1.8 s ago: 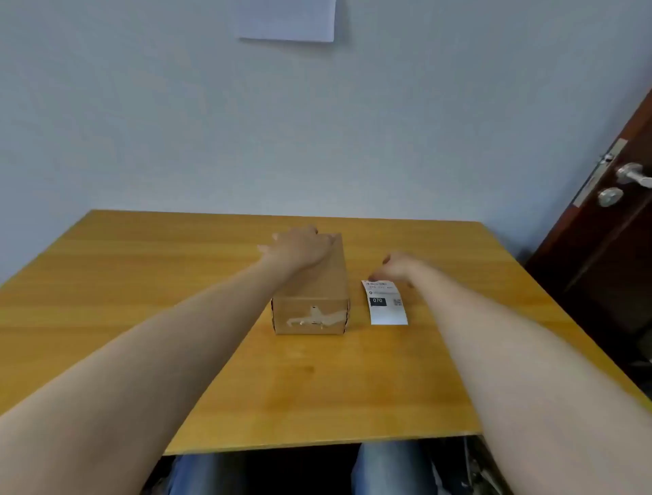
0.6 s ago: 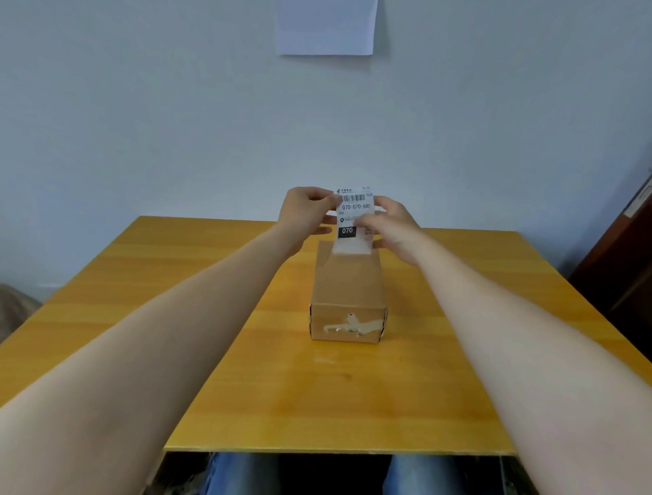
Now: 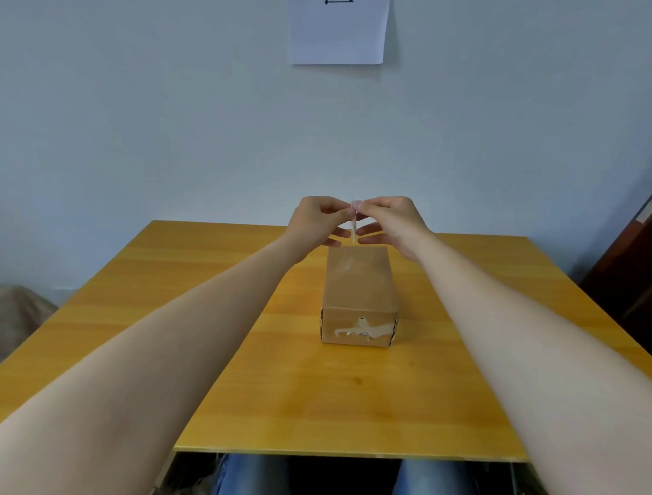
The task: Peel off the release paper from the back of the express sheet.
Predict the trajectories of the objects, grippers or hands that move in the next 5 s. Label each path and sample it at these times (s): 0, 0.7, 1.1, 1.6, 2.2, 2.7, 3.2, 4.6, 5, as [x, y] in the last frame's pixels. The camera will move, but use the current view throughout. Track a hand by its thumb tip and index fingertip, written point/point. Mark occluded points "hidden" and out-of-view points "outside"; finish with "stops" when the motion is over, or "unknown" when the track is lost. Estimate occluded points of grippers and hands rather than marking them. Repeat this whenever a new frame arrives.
printed express label: [354, 223] [346, 239] [347, 239] [352, 243] stops
left hand: [354, 208]/[354, 213] [347, 204]/[353, 211] [350, 201]/[357, 211] [358, 205]/[361, 213] [366, 205]/[365, 218] [367, 206]/[365, 218] [367, 209]/[369, 215] [367, 214]/[366, 225] [359, 217]/[360, 226]
right hand: [353, 203]/[352, 212] [357, 205]/[354, 210] [361, 206]/[357, 211] [367, 208]/[362, 214] [370, 215]/[366, 216] [368, 220]/[366, 217] [370, 221]/[370, 218] [372, 217]/[370, 225] [376, 217]/[372, 225]

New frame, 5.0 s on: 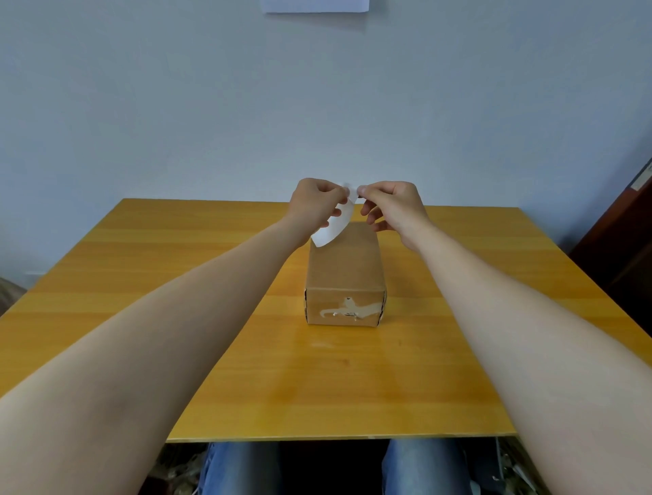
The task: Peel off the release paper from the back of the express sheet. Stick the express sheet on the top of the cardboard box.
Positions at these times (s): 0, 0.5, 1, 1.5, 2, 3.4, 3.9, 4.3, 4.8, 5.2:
printed express label: [339, 219] [353, 188] [360, 187] [366, 185] [370, 183] [376, 195] [354, 203] [343, 207] [347, 213] [349, 226]
white release paper: hidden [332, 210] [337, 202] [333, 198] [328, 193] [270, 202] [241, 248] stops
left hand: [343, 189]/[345, 200] [329, 188]/[332, 196] [318, 188]/[323, 195] [306, 195]/[317, 197] [297, 196]/[303, 196] [258, 207]/[270, 207] [337, 190]/[334, 185] [338, 202]/[339, 189] [336, 211]/[338, 193] [333, 222]/[331, 213]
right hand: [361, 189]/[358, 198] [371, 186]/[366, 194] [381, 187]/[376, 193] [389, 189]/[384, 192] [396, 189]/[390, 193] [406, 196]/[401, 197] [385, 190]/[377, 193] [375, 179]/[365, 191] [360, 214]/[363, 217] [362, 225]/[367, 227]

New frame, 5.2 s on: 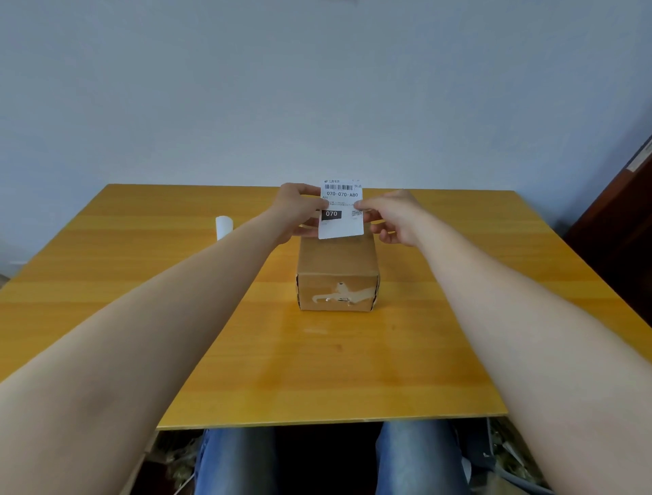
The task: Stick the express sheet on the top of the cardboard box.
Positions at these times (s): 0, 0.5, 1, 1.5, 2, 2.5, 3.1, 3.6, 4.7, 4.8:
printed express label: [341, 209] [339, 228] [340, 234] stops
left hand: [325, 206]/[323, 196] [327, 217]/[305, 205] [326, 225]/[309, 217] [324, 230]/[313, 228] [325, 229]/[314, 227] [325, 229]/[314, 229] [326, 230]/[316, 228] [327, 230]/[316, 229] [339, 227]/[319, 225] [339, 227]/[321, 229]
right hand: [355, 209]/[361, 211] [349, 221]/[357, 225] [352, 228]/[365, 230] [351, 232]/[363, 231] [353, 231]/[366, 231] [353, 233]/[366, 233] [352, 233]/[365, 232] [352, 233]/[364, 232] [338, 229]/[355, 232] [339, 229]/[356, 231]

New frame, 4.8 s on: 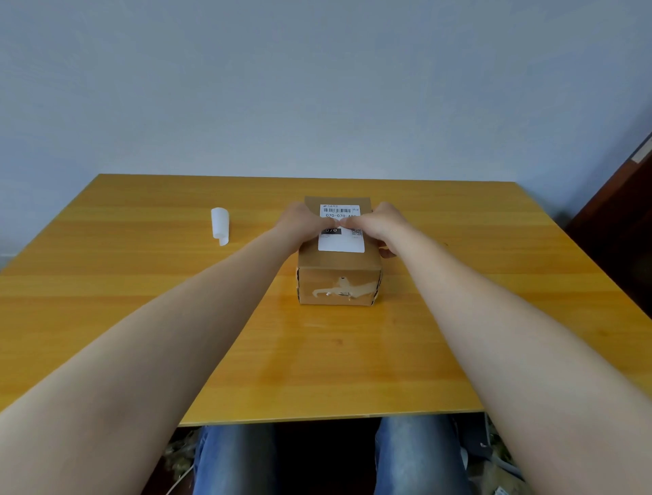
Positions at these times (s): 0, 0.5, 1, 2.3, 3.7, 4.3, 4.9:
left hand: [340, 219]/[321, 222] [339, 214]/[317, 230] [337, 210]/[316, 232] [340, 212]/[306, 224] [339, 219]/[318, 226] [341, 211]/[307, 223] [342, 202]/[305, 219]
right hand: [339, 221]/[357, 223] [332, 213]/[364, 216] [333, 209]/[366, 216] [339, 212]/[359, 223] [339, 221]/[361, 227] [342, 208]/[361, 224] [341, 197]/[359, 223]

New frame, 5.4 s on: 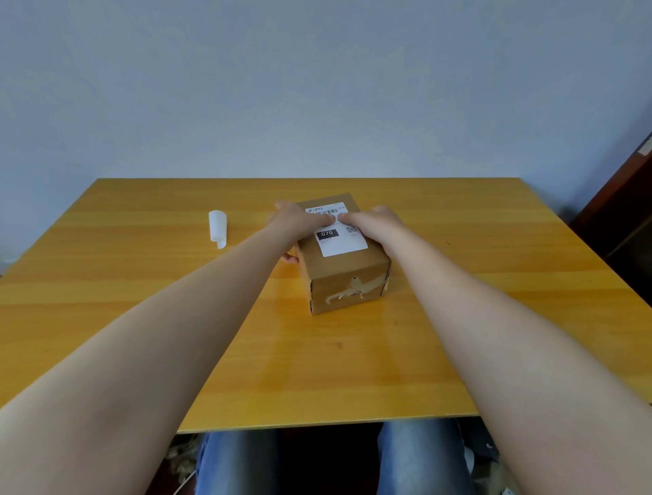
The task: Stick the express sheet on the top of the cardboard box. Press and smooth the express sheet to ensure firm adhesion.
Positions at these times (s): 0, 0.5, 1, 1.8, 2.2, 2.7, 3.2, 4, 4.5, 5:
brown cardboard box: [341, 255] [342, 257] [342, 258] [341, 257] [343, 258] [343, 258] [342, 258] [330, 253] [329, 261] [330, 261]
left hand: [336, 219]/[292, 217] [339, 223]/[296, 209] [338, 211]/[297, 206] [334, 214]/[301, 200] [338, 228]/[304, 210] [342, 218]/[298, 211] [342, 209]/[300, 208] [340, 218]/[313, 219] [344, 228]/[314, 230] [340, 217]/[311, 222]
right hand: [340, 217]/[350, 225] [335, 220]/[352, 228] [333, 206]/[355, 223] [335, 215]/[352, 227] [339, 225]/[349, 229] [340, 216]/[356, 233] [340, 203]/[358, 221] [366, 215]/[365, 204] [342, 225]/[363, 212] [337, 216]/[367, 217]

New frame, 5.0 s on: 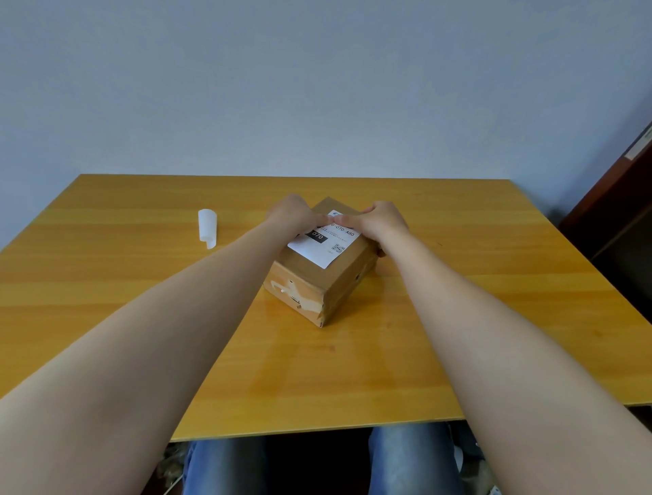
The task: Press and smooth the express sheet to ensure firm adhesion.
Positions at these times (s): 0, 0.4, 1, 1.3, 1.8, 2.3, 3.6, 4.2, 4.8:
brown cardboard box: [323, 262] [323, 262] [318, 261] [318, 263] [320, 264] [321, 264] [319, 270] [325, 267] [338, 262]
left hand: [333, 217]/[304, 222] [332, 209]/[306, 220] [332, 227]/[310, 229] [335, 230]/[315, 229] [327, 218]/[308, 230] [326, 211]/[308, 222] [325, 229]/[301, 236] [342, 225]/[299, 230] [341, 238]/[313, 210]
right hand: [330, 216]/[360, 217] [330, 208]/[361, 218] [331, 225]/[355, 204] [330, 230]/[356, 209] [322, 218]/[356, 220] [325, 211]/[360, 223] [315, 225]/[351, 230] [326, 223]/[359, 185] [345, 226]/[366, 212]

